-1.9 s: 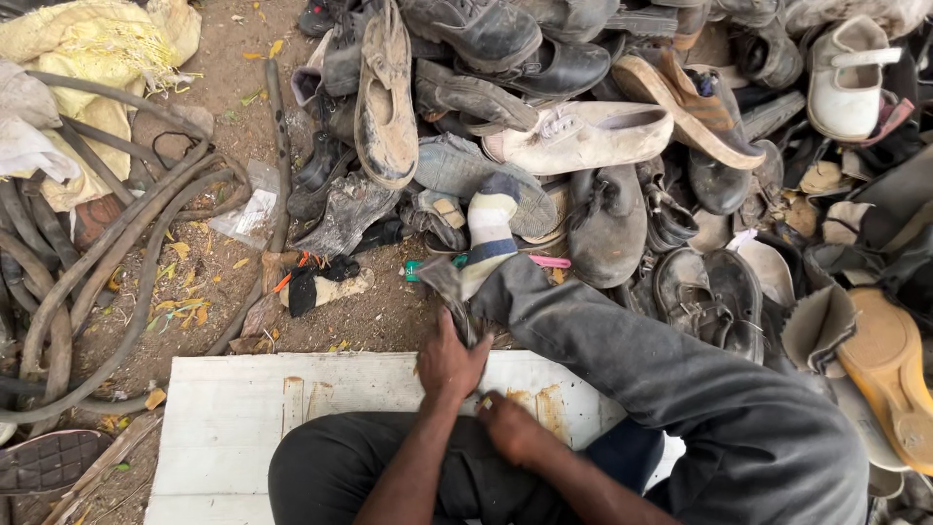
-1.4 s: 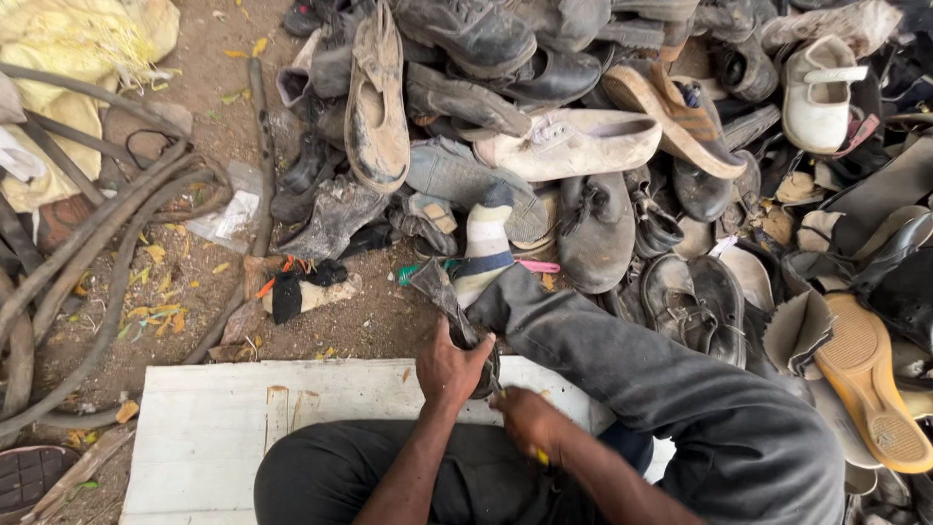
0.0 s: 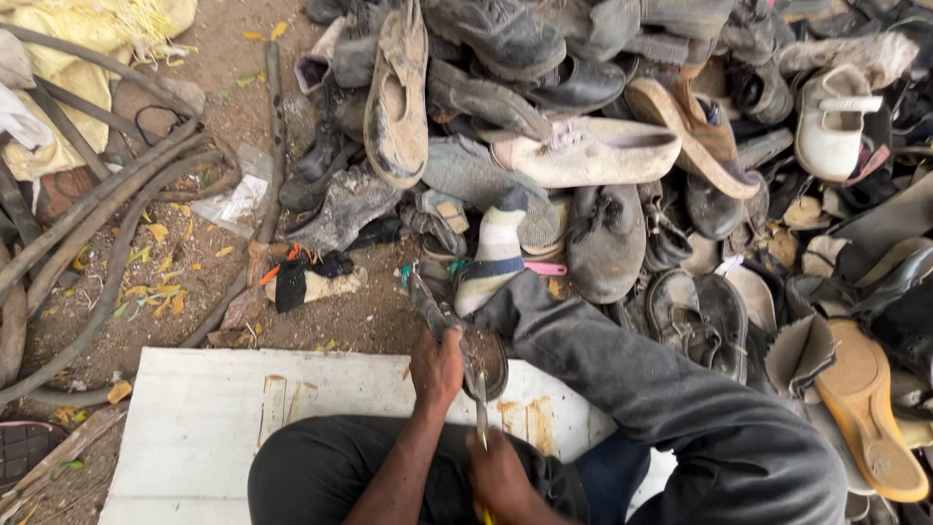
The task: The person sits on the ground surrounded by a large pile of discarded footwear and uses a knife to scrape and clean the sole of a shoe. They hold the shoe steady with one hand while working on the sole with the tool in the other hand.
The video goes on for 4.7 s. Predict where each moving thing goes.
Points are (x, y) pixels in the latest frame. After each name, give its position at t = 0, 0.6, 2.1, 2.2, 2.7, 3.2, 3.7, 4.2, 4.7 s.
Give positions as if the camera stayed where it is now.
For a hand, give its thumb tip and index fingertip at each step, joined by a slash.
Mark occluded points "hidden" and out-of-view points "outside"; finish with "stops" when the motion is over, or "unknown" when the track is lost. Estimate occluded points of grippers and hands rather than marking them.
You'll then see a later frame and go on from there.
yellow-handled knife: (483, 420) (469, 479) (484, 395) (476, 405) (502, 421) (530, 357) (525, 376) (496, 387) (499, 382)
worn dark brown shoe: (466, 343) (472, 354) (456, 358) (458, 368) (477, 371) (482, 362) (444, 395) hidden hidden
dark brown shoe upper: hidden (447, 346) (430, 353) (424, 367) (347, 342) hidden hidden hidden hidden
left hand: (455, 330)/(449, 330) (435, 327)/(426, 330) (432, 341)/(428, 340) (428, 349)/(420, 346) (329, 345)/(335, 346) (462, 350)/(431, 351) (423, 404)/(423, 418) (234, 275)/(208, 272) (336, 262)/(326, 255)
right hand: (470, 441)/(470, 431) (473, 471)/(482, 477) (487, 414)/(492, 421) (488, 416)/(498, 426) (504, 434)/(508, 425) (543, 390)/(548, 380) (545, 413)/(548, 395) (508, 411)/(510, 392) (510, 400)/(512, 383)

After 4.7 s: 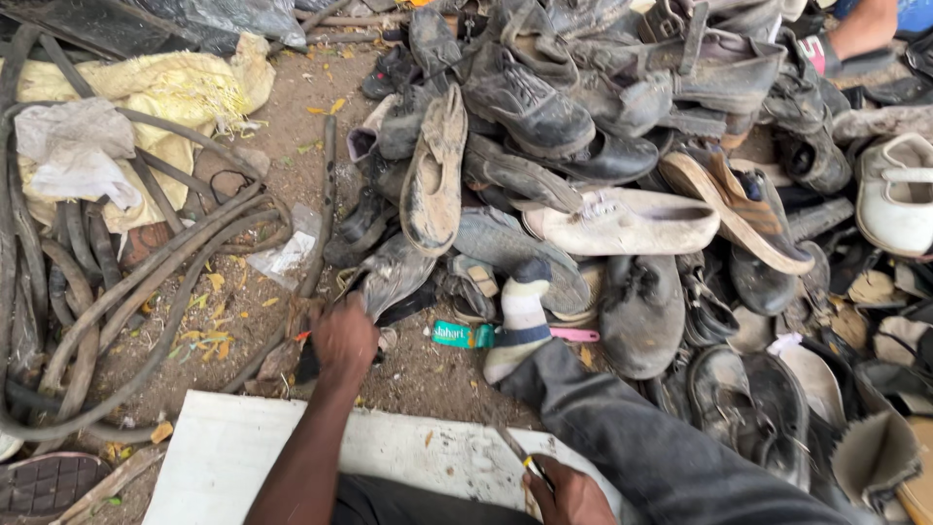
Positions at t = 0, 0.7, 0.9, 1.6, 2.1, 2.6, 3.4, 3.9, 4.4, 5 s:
yellow-handled knife: (522, 455) (522, 459) (497, 451) (454, 429) (452, 442) (444, 476) outside outside outside (526, 514)
dusty black shoe: (388, 277) (448, 416) (446, 411) (439, 410) (445, 422) (448, 419) (486, 470) (508, 460) (516, 459) (509, 454)
left hand: (368, 320)/(359, 312) (442, 406)/(441, 386) (434, 424)/(435, 411) (433, 435)/(435, 436) (437, 432)/(434, 429) (438, 428)/(431, 426) (505, 462)/(508, 456) (538, 460)/(539, 458) (550, 465)/(549, 463) (511, 471)/(512, 473)
right hand: (531, 477)/(535, 457) (540, 510)/(552, 480) (519, 496)/(527, 477) (472, 473)/(481, 445) (464, 469)/(470, 451) (451, 490)/(454, 493) outside outside outside outside

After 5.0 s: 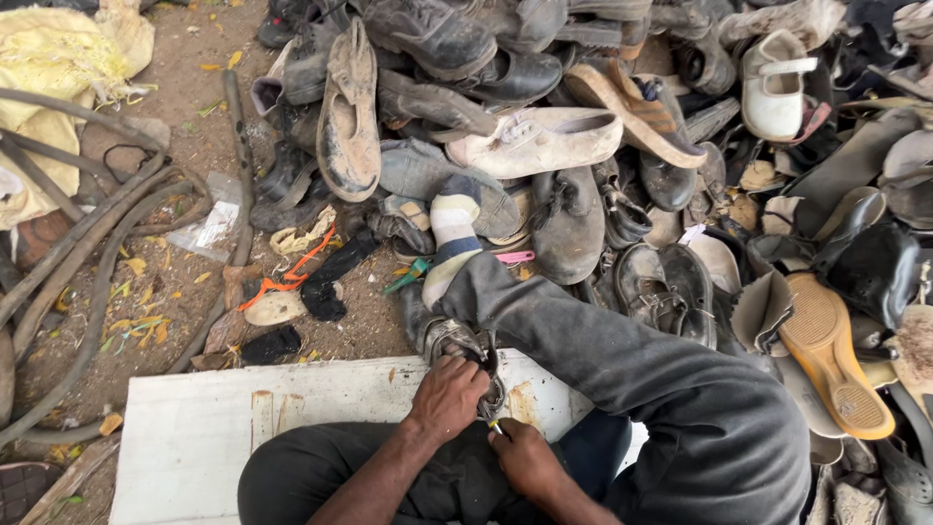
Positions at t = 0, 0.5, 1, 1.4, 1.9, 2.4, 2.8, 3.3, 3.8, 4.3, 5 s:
yellow-handled knife: (493, 423) (483, 369) (477, 380) (450, 407) (477, 385) (469, 393) (461, 409) (448, 419) (454, 416) (475, 417) (461, 439)
dusty black shoe: (461, 353) (392, 356) (390, 350) (385, 354) (405, 386) (411, 374) (414, 371) (417, 372) (431, 351) (433, 349) (423, 352)
left hand: (473, 386)/(475, 387) (471, 346)/(460, 339) (465, 336)/(450, 337) (445, 325)/(434, 332) (464, 318)/(452, 333) (452, 371)/(441, 366) (446, 369)/(436, 364) (440, 364)/(428, 360) (421, 323)/(415, 327) (423, 319)/(420, 327) (392, 323)/(405, 330)
right hand: (493, 434)/(498, 440) (489, 382)/(494, 376) (480, 399)/(488, 405) (457, 437)/(464, 437) (479, 391)/(481, 383) (471, 412)/(478, 400) (465, 424)/(471, 419) (447, 433)/(454, 435) (452, 427)/(459, 425) (478, 435)/(485, 439) (462, 459)/(468, 451)

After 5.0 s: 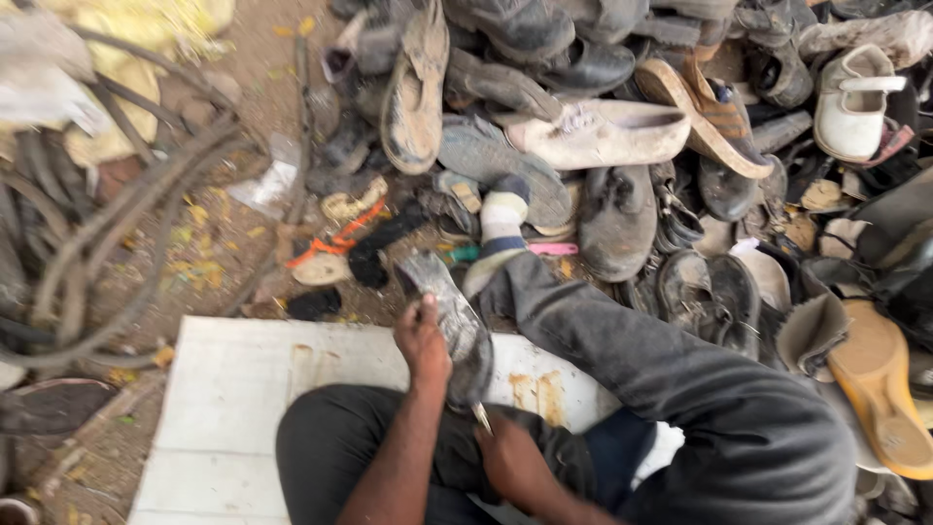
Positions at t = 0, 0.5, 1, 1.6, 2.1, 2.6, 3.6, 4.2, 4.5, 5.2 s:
yellow-handled knife: (481, 417) (485, 442) (511, 414) (513, 391) (502, 441) (516, 415) (490, 338) (473, 343) (466, 344) (469, 384)
dusty black shoe: (455, 328) (458, 335) (454, 315) (450, 307) (455, 321) (446, 305) (432, 339) (424, 337) stops
dark shoe sole: hidden hidden hidden hidden (496, 348) (480, 328) (465, 349) stops
left hand: (428, 296)/(438, 305) (434, 301)/(419, 301) (502, 360)/(481, 381) (501, 341)/(496, 366) (485, 358)/(486, 369) (458, 351)/(456, 354) (450, 305)/(446, 296) (439, 303)/(433, 302) stops
right hand: (481, 436)/(486, 430) (484, 467)/(491, 463) (509, 437)/(515, 428) (512, 411)/(516, 406) (515, 472)/(512, 444) (535, 457)/(538, 425) (500, 364)/(508, 339) (457, 324)/(461, 317) (463, 352)/(470, 346) (476, 401)/(479, 395)

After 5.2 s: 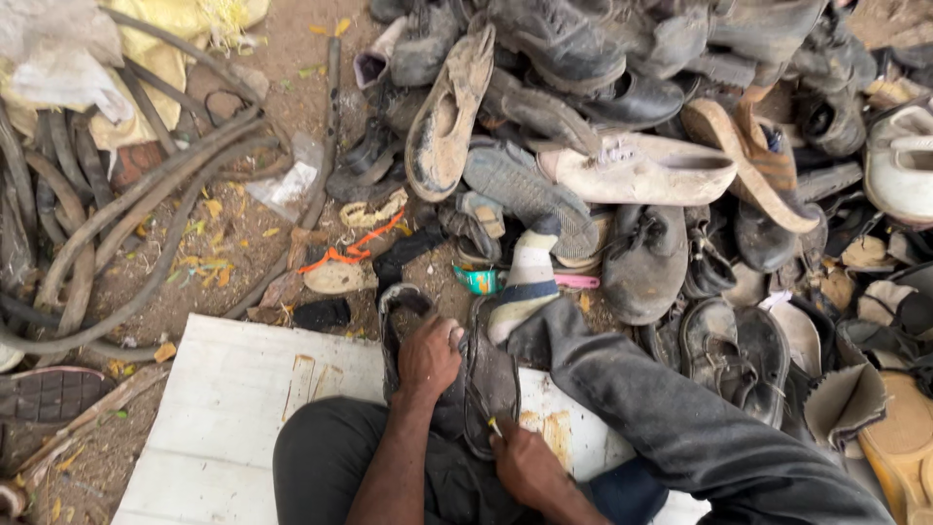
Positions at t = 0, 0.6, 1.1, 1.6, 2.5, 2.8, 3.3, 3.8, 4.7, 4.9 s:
yellow-handled knife: (488, 417) (471, 402) (492, 380) (509, 450) (536, 428) (526, 425) (519, 420) (521, 403) (540, 389) (564, 382)
dusty black shoe: (445, 367) (395, 365) (367, 396) (358, 408) (344, 348) (433, 354) (425, 363) (445, 261) outside outside
dark shoe sole: (493, 379) (493, 379) (493, 379) (493, 379) (493, 379) (493, 379) (493, 379) (487, 386) (480, 394) (272, 375)
left hand: (458, 331)/(453, 328) (445, 342)/(438, 338) (428, 401)/(427, 396) (423, 418)/(418, 411) (392, 319)/(386, 320) (507, 398)/(487, 352) (458, 399)/(472, 381) (576, 287)/(572, 253) (460, 386)/(449, 396) (269, 410)/(261, 404)
right hand: (495, 436)/(498, 428) (475, 418)/(480, 421) (506, 426)/(509, 409) (515, 465)/(508, 440) (548, 454)/(553, 449) (543, 451)/(540, 434) (541, 450)/(541, 463) (539, 429)/(535, 419) (551, 431)/(554, 406) (574, 428)/(573, 403)

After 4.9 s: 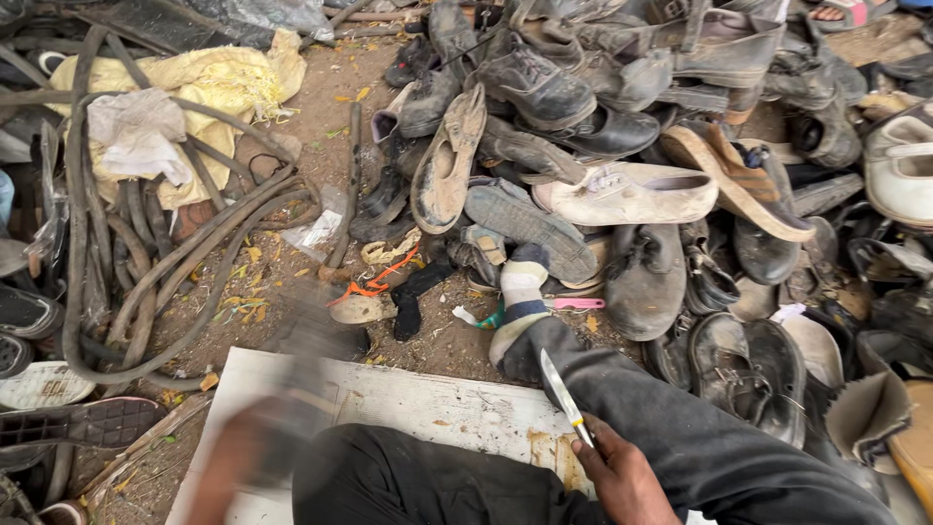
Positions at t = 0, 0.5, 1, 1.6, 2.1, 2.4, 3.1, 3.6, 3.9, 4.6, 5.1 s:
yellow-handled knife: (566, 400) (530, 417) (512, 412) (509, 403) (521, 413) (494, 398) (495, 438) (472, 442) (479, 440) (495, 438) (532, 424)
orange shoelace: (372, 283) (376, 272) (366, 245) (330, 248) (566, 278) (546, 278) (679, 394) (653, 346) outside outside outside
black and beige cloth scraps: (394, 302) (394, 288) (389, 246) (326, 268) hidden hidden hidden hidden hidden hidden hidden
dusty grey leather shoe: (646, 281) (646, 281) (646, 281) (646, 281) (646, 281) (646, 281) (646, 281) (646, 281) (646, 281) (577, 313) (404, 356)
left hand: (293, 426)/(287, 422) (390, 290)/(336, 264) (373, 282)/(362, 274) (320, 306)/(300, 315) (854, 448)/(888, 435) (620, 319)/(608, 289) (720, 481)/(721, 478) (738, 273)/(710, 249) outside (554, 338)/(539, 307) (477, 357)/(455, 346)
right hand: (575, 444)/(576, 420) (543, 453)/(547, 430) (525, 442)/(528, 423) (522, 440)/(523, 415) (523, 441)/(525, 419) (522, 452)/(521, 428) (518, 464)/(513, 437) (506, 470)/(489, 444) (531, 461)/(518, 435) (529, 466)/(524, 448) (549, 457)/(552, 432)

